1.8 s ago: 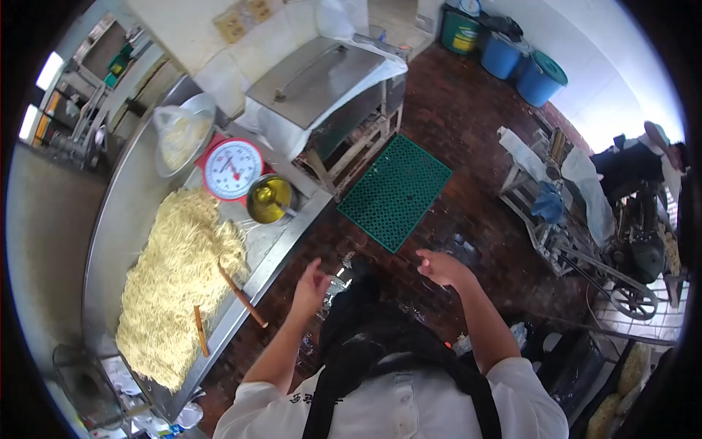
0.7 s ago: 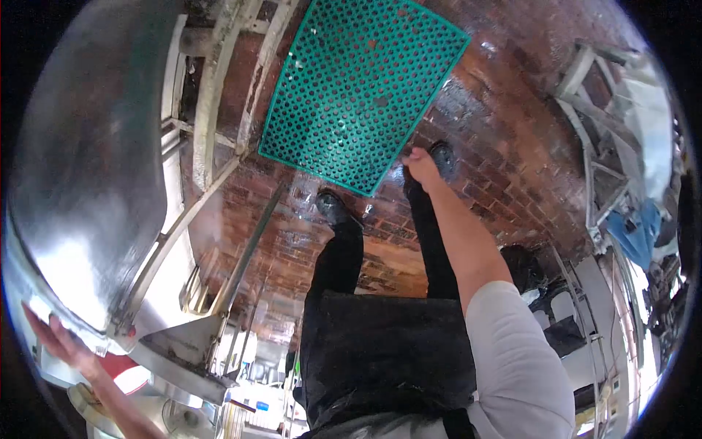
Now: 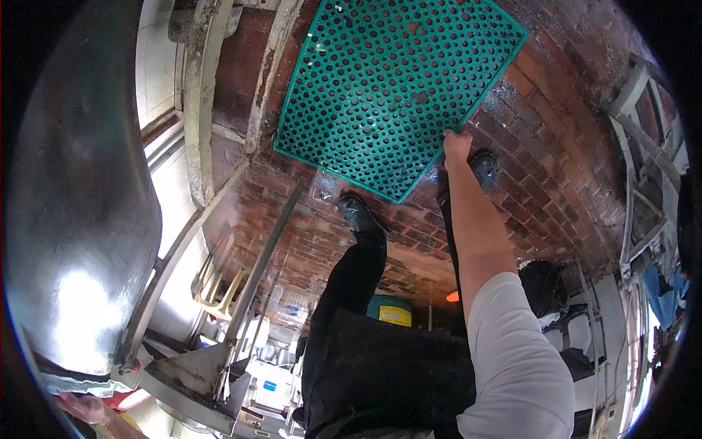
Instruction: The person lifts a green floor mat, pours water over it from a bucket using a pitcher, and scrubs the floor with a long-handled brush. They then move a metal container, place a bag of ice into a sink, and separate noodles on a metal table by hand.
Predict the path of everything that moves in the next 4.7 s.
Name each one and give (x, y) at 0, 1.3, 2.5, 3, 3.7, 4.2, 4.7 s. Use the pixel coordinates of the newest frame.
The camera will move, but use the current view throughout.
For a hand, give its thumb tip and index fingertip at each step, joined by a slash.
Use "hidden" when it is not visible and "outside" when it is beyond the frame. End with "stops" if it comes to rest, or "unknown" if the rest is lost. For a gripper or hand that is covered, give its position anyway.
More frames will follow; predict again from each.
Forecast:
green perforated floor mat: (393, 86) (455, 204) (424, 314) (437, 306) (457, 324) (459, 323) (461, 330)
steel pitcher with long handle: hidden hidden (384, 424) (378, 418) (382, 389) (385, 361) (391, 404)
right hand: (446, 130)/(455, 131) (450, 298)/(463, 281) (389, 387)/(392, 382) (366, 407)/(363, 406) (359, 355)/(361, 354) (369, 350)/(367, 348) (368, 394)/(369, 391)

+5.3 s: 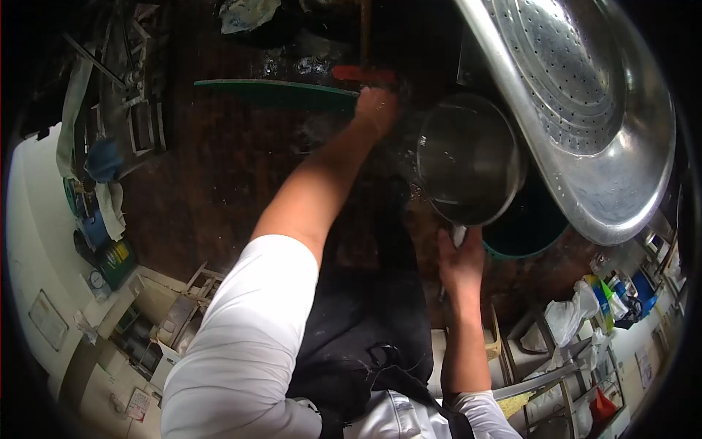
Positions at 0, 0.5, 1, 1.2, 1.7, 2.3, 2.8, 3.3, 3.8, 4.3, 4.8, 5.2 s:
green perforated floor mat: (313, 95) (367, 111) (334, 102) (340, 102) (348, 98) (349, 100) (343, 96) (338, 99) (341, 100) (334, 107) (270, 183) (216, 223)
steel pitcher with long handle: (468, 159) (325, 75) (515, 200) (528, 205) (499, 173) (487, 171) (438, 134) (431, 114) (431, 96) (502, 196) hidden hidden
left hand: (388, 104)/(388, 102) (313, 90)/(312, 76) (314, 87)/(306, 85) (316, 91)/(307, 86) (327, 89)/(314, 84) (369, 80)/(359, 72) (365, 71)/(363, 65) (369, 75)/(366, 69) (352, 85)/(357, 72) (324, 97)/(329, 97) (282, 174)/(283, 178) (192, 286)/(186, 275)
right hand: (445, 229)/(466, 209) (338, 149)/(347, 135) (490, 258)/(500, 248) (507, 238)/(518, 231) (493, 214)/(494, 213) (467, 246)/(475, 229) (426, 208)/(443, 181) (413, 188)/(433, 177) (423, 176)/(435, 163) (502, 232)/(514, 219) (298, 177)/(308, 165) (218, 219)/(214, 203)

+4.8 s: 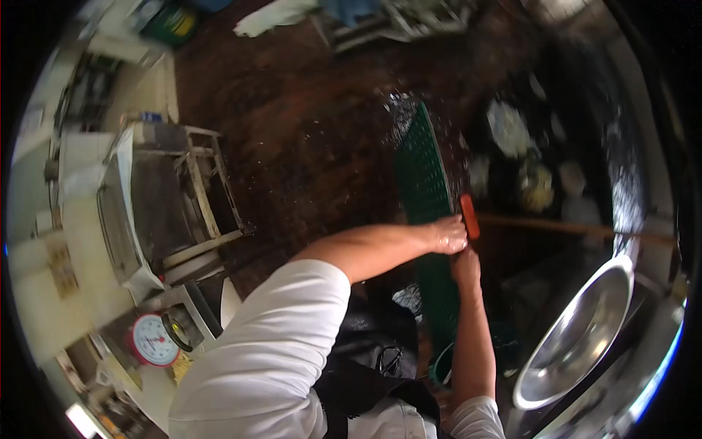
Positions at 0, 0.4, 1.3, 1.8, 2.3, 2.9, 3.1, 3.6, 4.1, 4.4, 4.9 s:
green perforated floor mat: (432, 230) (397, 199) (210, 57) (144, 37) (140, 42) (116, 79) (113, 88) (112, 92) (113, 115) (109, 137) (110, 153)
left hand: (455, 245)/(448, 244) (298, 190)/(296, 172) (127, 166)/(133, 166) (99, 83)/(102, 83) (109, 102)/(114, 102) (126, 132)/(130, 130) (126, 132)/(129, 130) (129, 132)/(129, 127) (129, 128)/(134, 128) (133, 127)/(137, 128) (127, 125)/(129, 124)
right hand: (449, 252)/(456, 252) (418, 217)/(424, 206) (195, 38)/(197, 33) (137, 21)/(138, 18) (124, 32)/(123, 32) (102, 70)/(100, 72) (99, 78)/(98, 81) (96, 85)/(96, 87) (96, 108)/(97, 111) (95, 155)/(95, 161) (109, 127)/(109, 133)

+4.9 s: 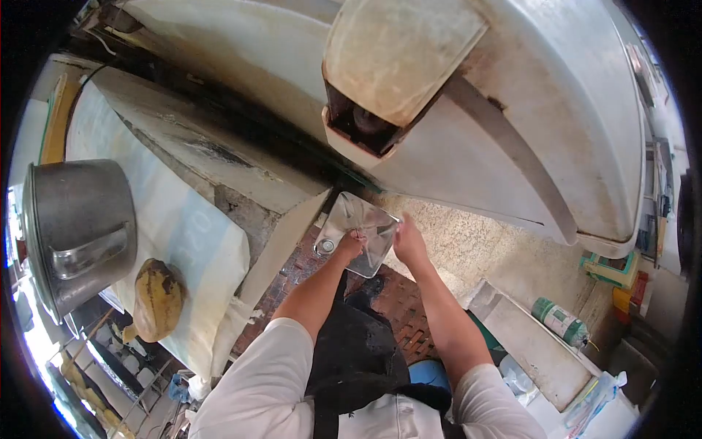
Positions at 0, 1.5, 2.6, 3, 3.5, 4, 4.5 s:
square metal tin with blue label: (358, 234) (358, 234) (361, 227) (342, 236) stops
left hand: (365, 239)/(363, 241) (377, 237)/(371, 236) (366, 237)/(359, 221) (282, 332)/(278, 326) (351, 424)/(351, 421) (350, 424)/(351, 420) (224, 425)/(225, 419)
right hand: (397, 233)/(402, 213) (407, 273)/(403, 267) (444, 320)/(441, 313) (438, 283)/(432, 273) (386, 318)/(395, 310) (287, 371)/(283, 361) (294, 344)/(297, 337)

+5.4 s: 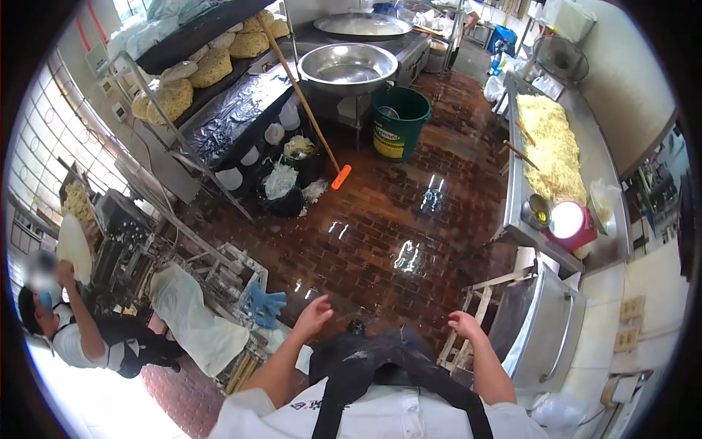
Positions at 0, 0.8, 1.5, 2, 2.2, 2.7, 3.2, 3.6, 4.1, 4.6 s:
orange brush with long wooden handle: (341, 177) (341, 177) (341, 177) (341, 179) (344, 177) (380, 217) (438, 318) (400, 401) outside outside
left hand: (330, 313)/(324, 297) (344, 146)/(334, 146) (274, 68)/(267, 74) (314, 84)/(314, 92) (363, 94)/(358, 99) (461, 228)/(456, 218) (424, 410)/(427, 405) outside outside outside
right hand: (448, 324)/(450, 317) (467, 200)/(468, 197) (438, 235)/(444, 239) (397, 253)/(402, 259) (370, 283)/(375, 290) (363, 343)/(369, 351) outside outside unknown

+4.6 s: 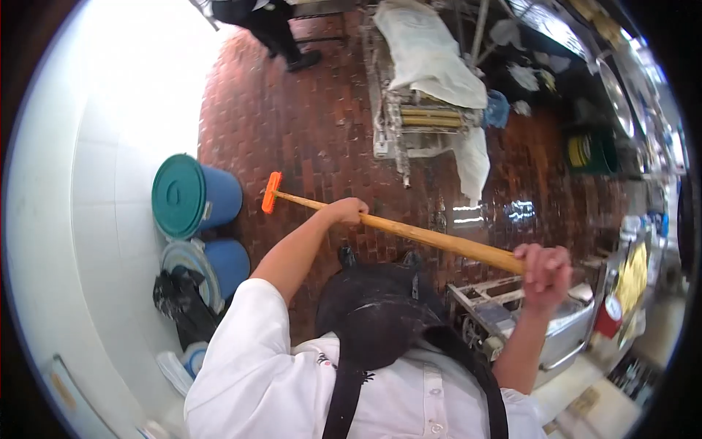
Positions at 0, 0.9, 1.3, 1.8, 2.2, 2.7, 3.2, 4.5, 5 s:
orange brush with long wooden handle: (271, 192) (434, 225) (407, 259) (451, 224) (426, 275) (454, 255) (465, 219) (516, 166) (501, 235)
left hand: (352, 226)/(358, 219) (463, 353)/(465, 346) (384, 384)/(388, 379) (394, 356)/(399, 352) (396, 394)/(398, 390) (416, 387)/(420, 383) (470, 335)/(473, 332) (516, 262)/(520, 261) (539, 320)/(539, 318)
right hand: (572, 273)/(548, 268) outside outside outside outside outside (490, 436)/(498, 430) (541, 358)/(547, 348) (596, 389)/(596, 388)

